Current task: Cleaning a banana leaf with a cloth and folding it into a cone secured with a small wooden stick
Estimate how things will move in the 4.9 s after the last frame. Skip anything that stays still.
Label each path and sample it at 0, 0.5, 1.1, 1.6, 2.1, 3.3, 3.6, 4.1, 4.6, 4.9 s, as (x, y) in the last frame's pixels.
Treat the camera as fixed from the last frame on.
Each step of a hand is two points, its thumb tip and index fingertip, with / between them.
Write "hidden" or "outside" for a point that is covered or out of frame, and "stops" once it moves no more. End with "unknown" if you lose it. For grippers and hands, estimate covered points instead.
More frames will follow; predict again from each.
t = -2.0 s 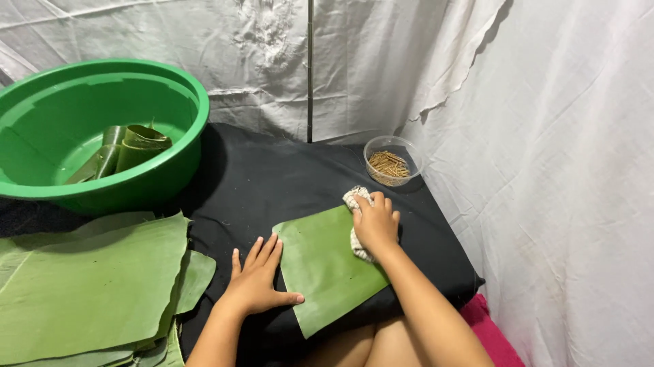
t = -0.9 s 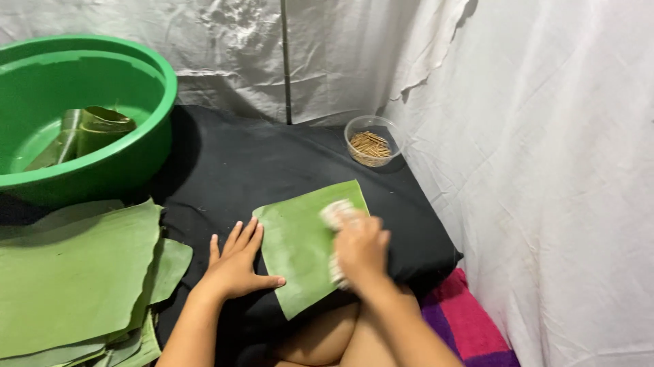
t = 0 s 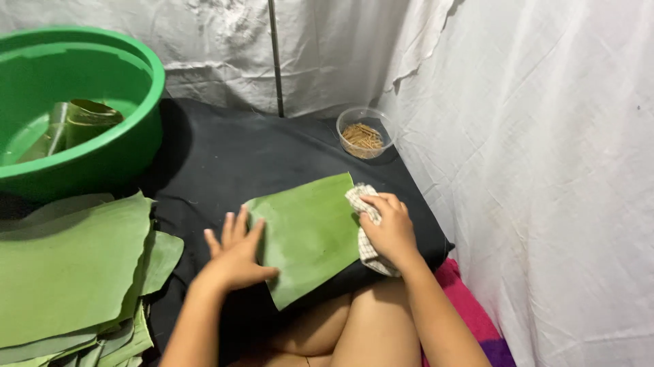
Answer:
white checkered cloth: (369, 228) (331, 199) (294, 208) (342, 203) (320, 239) (304, 247) (265, 243) (308, 214) (275, 230) (275, 213)
left hand: (279, 276)/(260, 223) (351, 213)/(346, 187) (297, 214)/(291, 202) (344, 210)/(339, 194) (321, 248)/(314, 234) (312, 259)/(300, 238) (271, 248)/(258, 239) (316, 220)/(308, 209) (250, 228)/(234, 205) (253, 232)/(247, 211)
right hand: (365, 217)/(363, 200) (356, 179)/(352, 172) (347, 181)/(343, 182) (362, 173)/(346, 178) (350, 177)/(341, 183) (341, 184)/(335, 187) (336, 194)/(334, 192) (334, 196)/(334, 193) (292, 205)/(287, 195) (252, 228)/(251, 213)

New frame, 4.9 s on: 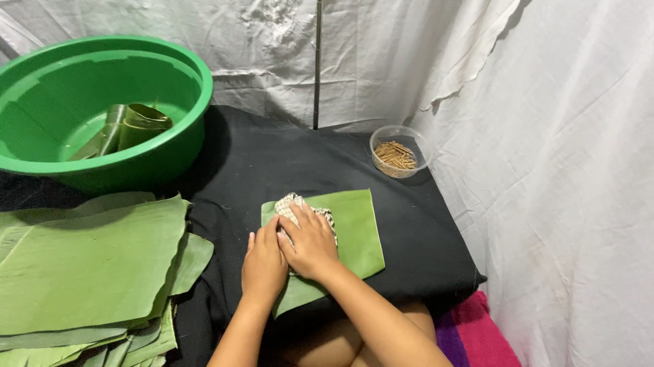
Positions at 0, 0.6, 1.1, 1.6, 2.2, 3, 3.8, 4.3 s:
banana leaf piece: (327, 248) (327, 248) (327, 248) (327, 248) (325, 242) (310, 258) (302, 258) (302, 261)
white checkered cloth: (305, 224) (366, 207) (345, 255) (450, 243) (442, 246) stops
left hand: (280, 240)/(276, 218) (285, 243)/(288, 231) (287, 243)/(288, 231) (290, 244)/(289, 233) (293, 244)/(284, 233) (269, 236)/(273, 218) (267, 232)/(284, 215) (275, 235)/(288, 209)
right hand: (280, 237)/(280, 220) (367, 211)/(358, 194) (346, 263)/(327, 244) (386, 229)/(389, 226) (363, 199)/(359, 191) (341, 219)/(334, 206) (323, 187)/(299, 211) (301, 223)/(294, 223)

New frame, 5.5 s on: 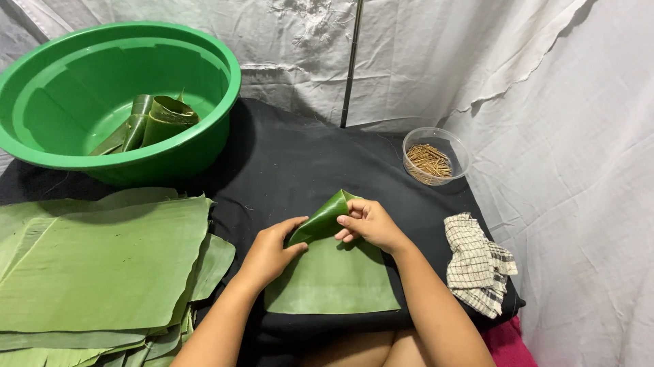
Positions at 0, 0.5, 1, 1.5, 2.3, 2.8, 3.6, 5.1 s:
banana leaf piece: (331, 259) (330, 252) (331, 250) (329, 248) (321, 232) (319, 225) (311, 214) (306, 201)
left hand: (306, 246)/(307, 217) (297, 239)/(306, 220) (291, 235)/(307, 210) (282, 232)/(299, 213) (285, 224)/(275, 203) (284, 220)/(282, 210) (278, 213)/(247, 198) (271, 202)/(265, 196)
right hand: (337, 220)/(335, 216) (333, 223)/(332, 214) (343, 214)/(340, 212) (332, 230)/(330, 219) (339, 226)/(338, 220) (344, 219)/(342, 211) (336, 216)/(337, 207) (337, 209)/(339, 201)

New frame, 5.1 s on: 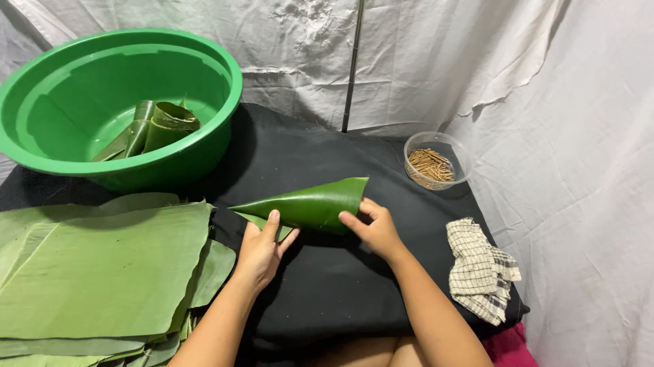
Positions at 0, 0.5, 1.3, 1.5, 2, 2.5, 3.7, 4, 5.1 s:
banana leaf piece: (309, 208) (314, 211) (310, 210) (311, 214) (310, 224) (312, 208) (328, 213) (331, 216) (332, 224)
left hand: (274, 209)/(268, 203) (267, 216)/(274, 215) (267, 217)/(273, 217) (269, 215)/(275, 213) (282, 212)/(280, 209) (297, 220)/(292, 195) (313, 244)/(293, 230) (317, 250)/(304, 239) (308, 242)/(304, 244)
right hand: (340, 216)/(342, 208) (349, 205)/(360, 224) (361, 206)/(346, 212) (340, 218)/(337, 215) (321, 246)/(322, 227) (348, 212)/(337, 203) (355, 218)/(357, 216) (356, 226)/(357, 211) (352, 238)/(351, 228)

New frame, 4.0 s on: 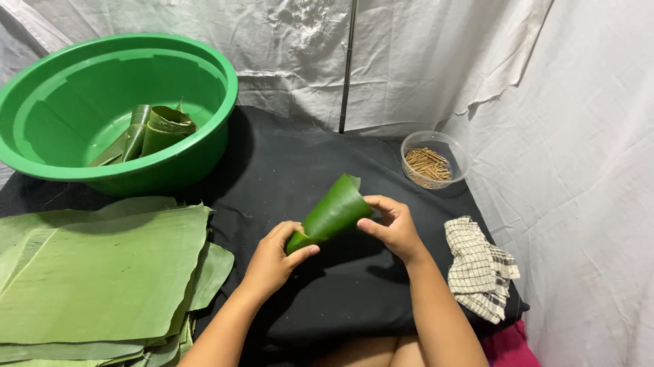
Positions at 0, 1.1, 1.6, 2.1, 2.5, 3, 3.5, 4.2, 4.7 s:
banana leaf piece: (330, 214) (331, 223) (326, 200) (299, 200) (286, 195) (285, 195) (284, 203) (282, 236) (318, 200)
left hand: (317, 248)/(304, 238) (307, 241)/(304, 243) (294, 227)/(291, 224) (316, 238)/(303, 223) (313, 233)/(264, 211) (311, 231)/(256, 207) (320, 234)/(321, 239) (320, 252)/(320, 218) (353, 214)/(356, 187)
right hand: (355, 224)/(356, 209) (351, 236)/(350, 226) (355, 216)/(365, 189) (330, 237)/(332, 204) (328, 238)/(325, 213) (323, 238)/(322, 214) (326, 235)/(324, 216) (326, 253)/(323, 241) (422, 171)/(416, 170)

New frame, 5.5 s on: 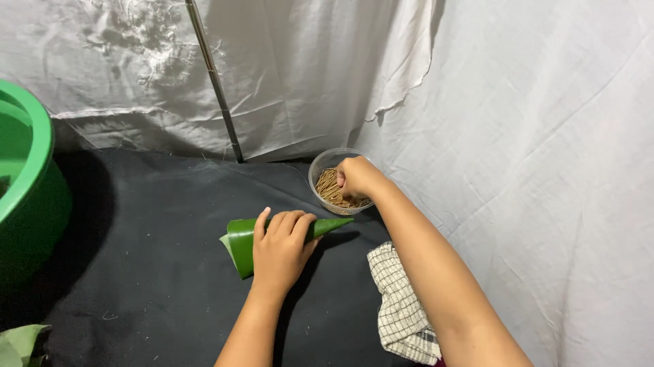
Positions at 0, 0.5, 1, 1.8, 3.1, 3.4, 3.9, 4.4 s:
banana leaf piece: (276, 238) (273, 237) (272, 237) (274, 237) (274, 236) (272, 235) (283, 189) (265, 210)
small wooden stick: hidden (338, 173) (328, 209) (320, 222) (314, 220) (310, 220) (335, 195) (319, 208)
left hand: (315, 241)/(312, 219) (310, 239)/(310, 219) (308, 237)/(309, 219) (306, 229)/(308, 227) (302, 226)/(304, 222) (304, 228)/(305, 215) (317, 230)/(308, 234) (307, 210)/(295, 194)
right hand: (343, 194)/(340, 188) (342, 174)/(338, 168) (331, 197)/(329, 191) (319, 213)/(316, 212) (316, 222)/(314, 211) (313, 229)/(314, 210) (334, 196)/(334, 187) (329, 203)/(321, 196)

